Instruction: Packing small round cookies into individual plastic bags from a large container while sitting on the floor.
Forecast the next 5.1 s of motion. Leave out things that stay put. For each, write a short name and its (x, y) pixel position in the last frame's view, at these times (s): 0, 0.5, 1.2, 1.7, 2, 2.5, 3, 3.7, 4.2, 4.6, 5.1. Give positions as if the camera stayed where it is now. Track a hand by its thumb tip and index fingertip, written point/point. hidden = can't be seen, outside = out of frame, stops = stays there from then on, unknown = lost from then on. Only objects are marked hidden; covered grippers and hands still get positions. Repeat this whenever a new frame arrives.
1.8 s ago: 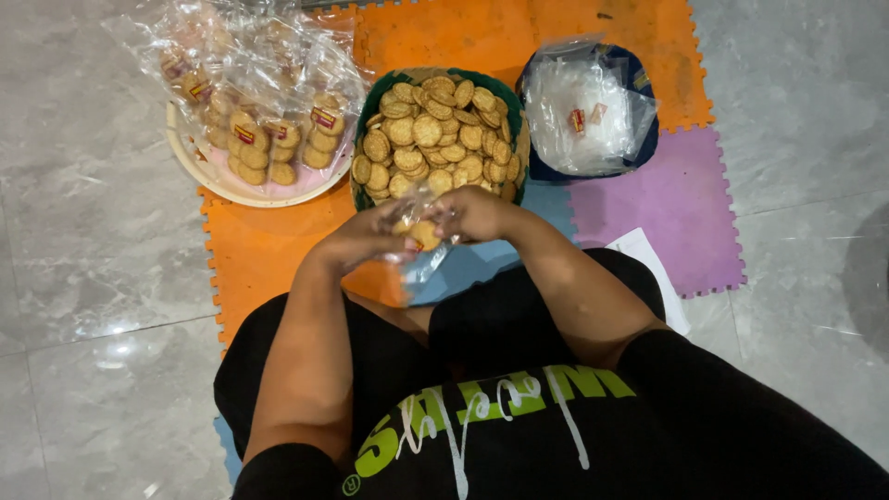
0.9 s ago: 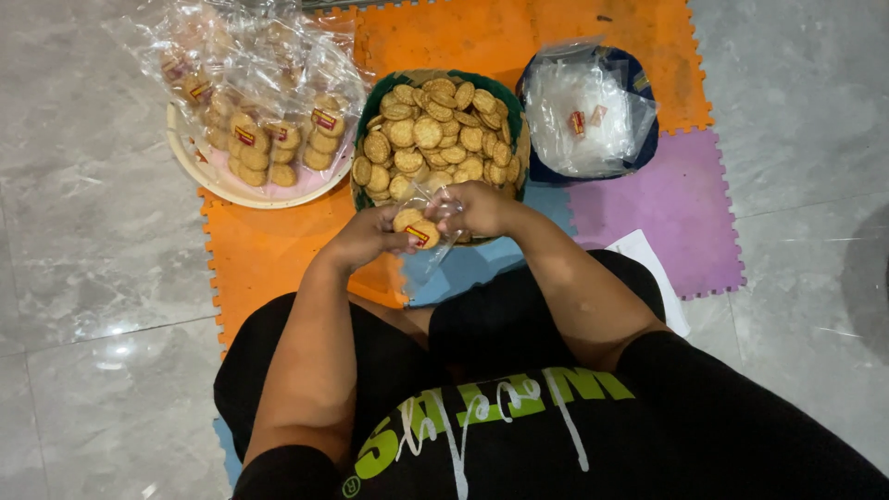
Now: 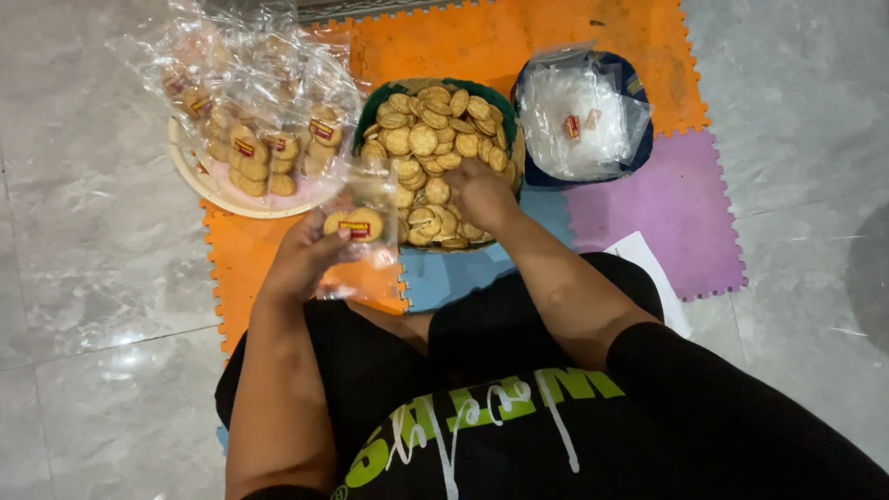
clear plastic cookie bag with red label: (358, 226) (405, 249) (402, 243) (407, 241) (402, 234) (409, 246) (403, 252) (402, 253) (402, 247) (335, 223) (345, 231)
small round cookie: hidden hidden (429, 182) (434, 205) (423, 203) (437, 228) (420, 230) (411, 221) (399, 218) (310, 191) (331, 206)
left hand: (349, 235)/(349, 211) (395, 254)/(394, 231) (397, 250)/(397, 227) (400, 249)/(402, 226) (394, 243)/(393, 221) (400, 252)/(401, 226) (397, 253)/(399, 227) (409, 256)/(409, 229) (406, 238)/(403, 220) (322, 207)/(317, 191) (337, 219)/(333, 202)
right hand: (451, 193)/(448, 184) (442, 198)/(437, 187) (436, 180)/(435, 162) (431, 201)/(429, 182) (433, 204)/(424, 191) (449, 212)/(438, 211) (439, 228)/(427, 221) (430, 223)/(419, 204) (423, 208)/(416, 181) (465, 168)/(460, 153) (401, 214)/(400, 206)

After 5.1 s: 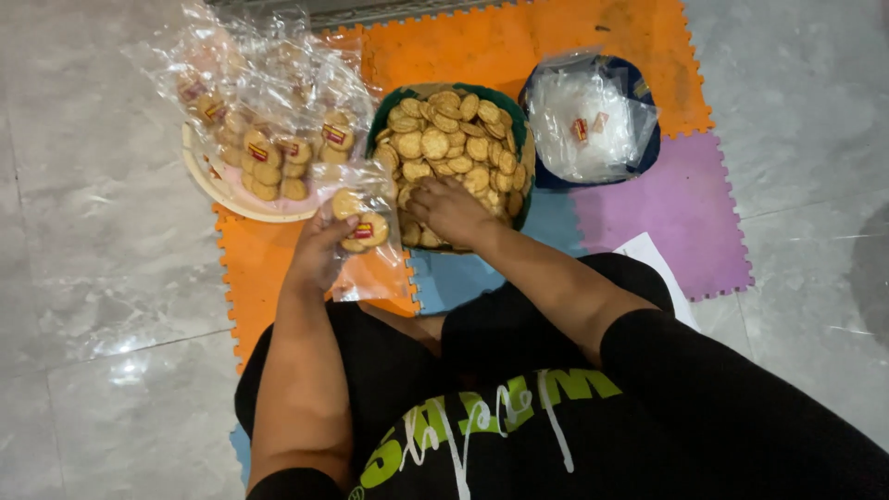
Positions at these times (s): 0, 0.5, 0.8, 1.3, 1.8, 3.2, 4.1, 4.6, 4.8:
clear plastic cookie bag with red label: (361, 231) (378, 243) (386, 239) (411, 236) (418, 239) (422, 247) stops
small round cookie: (347, 206) (367, 217) (376, 213) (401, 218) (408, 225) stops
small round cookie: hidden hidden hidden (450, 169) (447, 181) (442, 229) (436, 219) (438, 238) (433, 233)
left hand: (353, 219)/(349, 202) (379, 236)/(372, 211) (389, 238)/(380, 218) (414, 239)/(405, 224) (421, 245)/(413, 227) (421, 251)/(415, 228) (428, 247)/(422, 228) stops
right hand: (415, 213)/(414, 205) (396, 215)/(398, 215) (461, 195)/(451, 185) (457, 175)/(468, 150) (451, 185)/(456, 160) (447, 217)/(436, 211) (442, 217)/(436, 208) (442, 225)/(439, 215) (445, 227)/(443, 217)

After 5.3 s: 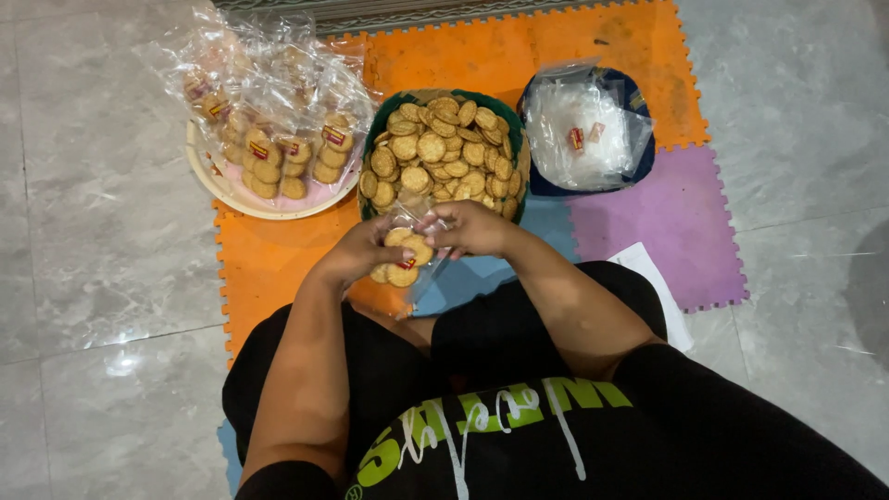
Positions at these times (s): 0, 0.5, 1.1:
left hand: (414, 257)/(415, 226) (416, 259)/(417, 232) (419, 250)/(424, 248)

